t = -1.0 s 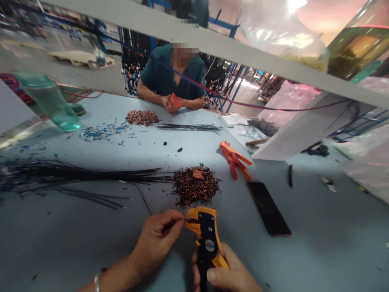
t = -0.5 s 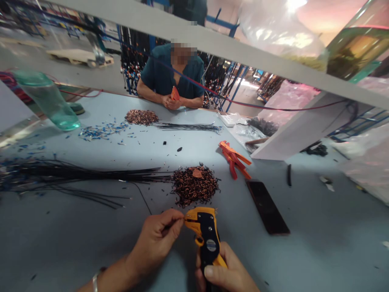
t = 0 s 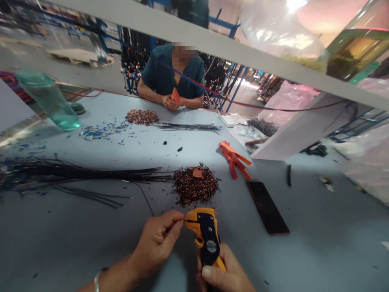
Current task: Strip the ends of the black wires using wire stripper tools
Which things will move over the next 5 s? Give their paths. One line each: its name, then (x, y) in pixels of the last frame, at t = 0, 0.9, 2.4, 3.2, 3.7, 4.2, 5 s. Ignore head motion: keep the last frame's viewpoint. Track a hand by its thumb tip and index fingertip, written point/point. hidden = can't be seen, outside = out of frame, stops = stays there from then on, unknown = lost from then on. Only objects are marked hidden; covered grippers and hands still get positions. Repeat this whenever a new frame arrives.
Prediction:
yellow and black wire stripper: (209, 242) (217, 232) (192, 243) (200, 227) (235, 205) (233, 201) (231, 204)
left hand: (185, 222)/(190, 231) (186, 217)/(185, 227) (198, 238)/(197, 242) (191, 219)/(192, 224) (181, 202)/(181, 209) (185, 203)/(185, 208) (188, 206)/(186, 196)
right hand: (207, 272)/(204, 267) (215, 266)/(204, 244) (208, 247)/(201, 221) (208, 238)/(204, 220) (231, 226)/(221, 212) (226, 217)/(222, 206) (225, 219)/(220, 209)

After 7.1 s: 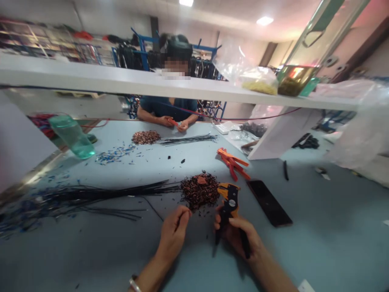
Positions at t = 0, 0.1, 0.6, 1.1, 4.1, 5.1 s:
yellow and black wire stripper: (232, 203) (229, 206) (218, 227) (229, 217) (210, 264) (210, 264)
single black wire: (154, 208) (156, 206) (162, 204) (166, 198) (164, 199) (157, 202)
left hand: (192, 211)/(193, 222) (192, 211)/(194, 218) (194, 213)/(197, 214) (191, 211)/(194, 212) (191, 212)/(193, 215) (189, 213)/(192, 215)
right hand: (232, 221)/(222, 211) (233, 226)/(219, 216) (227, 255)/(209, 247) (231, 244)/(222, 235) (229, 244)/(220, 241) (197, 205)/(200, 211)

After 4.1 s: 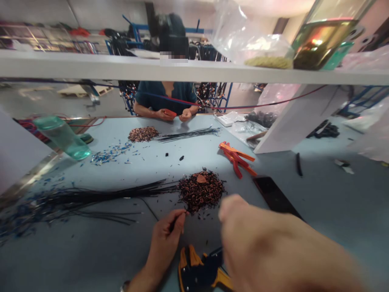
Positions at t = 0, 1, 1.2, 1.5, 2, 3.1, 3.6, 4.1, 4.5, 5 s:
single black wire: (150, 208) (142, 212) (142, 212) (140, 215) (138, 222) (131, 246) (131, 246) (131, 246) (131, 246) (129, 225)
small bunch of black wires: (109, 217) (109, 217) (109, 217) (109, 217) (109, 217) (109, 217) (124, 210) (136, 205) (136, 202) hidden
left hand: (187, 216)/(191, 218) (186, 217)/(189, 219) (186, 217)/(190, 221) (185, 216)/(191, 219) (185, 217)/(191, 219) (119, 221)/(135, 194) (109, 206)/(123, 197) (95, 211)/(110, 205) (119, 206)/(132, 198) (179, 204)/(178, 205)
right hand: (228, 260)/(216, 259) (194, 208)/(197, 215) (195, 207)/(197, 215) (196, 206)/(197, 214) (199, 203)/(201, 210) (236, 283)/(221, 250) (236, 280)/(223, 246) (238, 286)/(223, 250) (227, 282)/(218, 245) (221, 279)/(215, 244)

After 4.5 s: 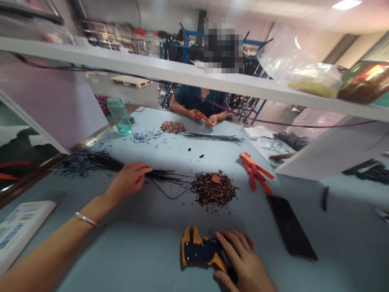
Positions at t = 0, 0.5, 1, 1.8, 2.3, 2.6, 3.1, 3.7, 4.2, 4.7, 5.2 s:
yellow and black wire stripper: (207, 252) (206, 251) (239, 237) (229, 214) (235, 212) (232, 214) (229, 214) (226, 218) (225, 222) stops
single black wire: (163, 192) (164, 185) (178, 183) (174, 176) (187, 175) (187, 176) (182, 176) stops
left hand: (147, 176)/(156, 173) (191, 191)/(190, 192) (192, 185)/(193, 189) (203, 200)/(205, 206) (201, 200)/(202, 203) (202, 200)/(203, 205) (203, 201)/(204, 207) (205, 204)/(208, 210) stops
right hand: (219, 268)/(219, 235) (214, 264)/(216, 234) (259, 268)/(232, 236) (239, 243)/(222, 224) (237, 243)/(224, 226) (238, 247)/(223, 231) (236, 253)/(219, 230) (234, 258)/(217, 233) (229, 262)/(215, 236) (231, 261)/(218, 239) (229, 256)/(220, 242)

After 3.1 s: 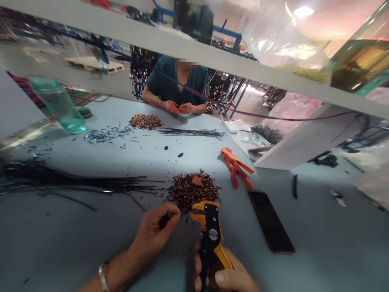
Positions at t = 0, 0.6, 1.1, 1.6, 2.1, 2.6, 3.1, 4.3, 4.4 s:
yellow and black wire stripper: (212, 232) (209, 238) (207, 242) (208, 243) stops
left hand: (181, 214)/(183, 221) (184, 219)/(187, 225) (184, 220)/(188, 226) (184, 221)/(189, 225) (186, 221)/(189, 228) (185, 222)/(188, 227) (184, 221)/(187, 224) (184, 220)/(190, 223) (185, 220)/(191, 224)
right hand: (221, 283)/(201, 250) (219, 291)/(199, 255) outside/(196, 257) outside/(200, 260) (213, 291)/(202, 263) (215, 288)/(201, 261) (218, 287)/(202, 255) (216, 290)/(200, 259) (217, 289)/(201, 259)

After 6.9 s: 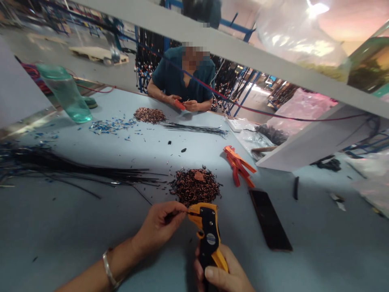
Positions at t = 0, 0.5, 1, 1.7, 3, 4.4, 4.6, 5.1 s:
yellow and black wire stripper: (210, 235) (210, 236) (215, 232) (196, 246) (190, 233) (192, 230) stops
left hand: (188, 213)/(191, 219) (188, 213)/(192, 219) (187, 212)/(188, 220) (189, 210)/(188, 216) (195, 227)/(196, 223) (197, 225)/(197, 227) stops
right hand: (211, 273)/(201, 255) (209, 269)/(203, 257) (212, 262)/(206, 249) (210, 255)/(207, 226) (206, 241)/(203, 213) (204, 246)/(199, 220) (205, 247)/(198, 221) (207, 249)/(199, 226)

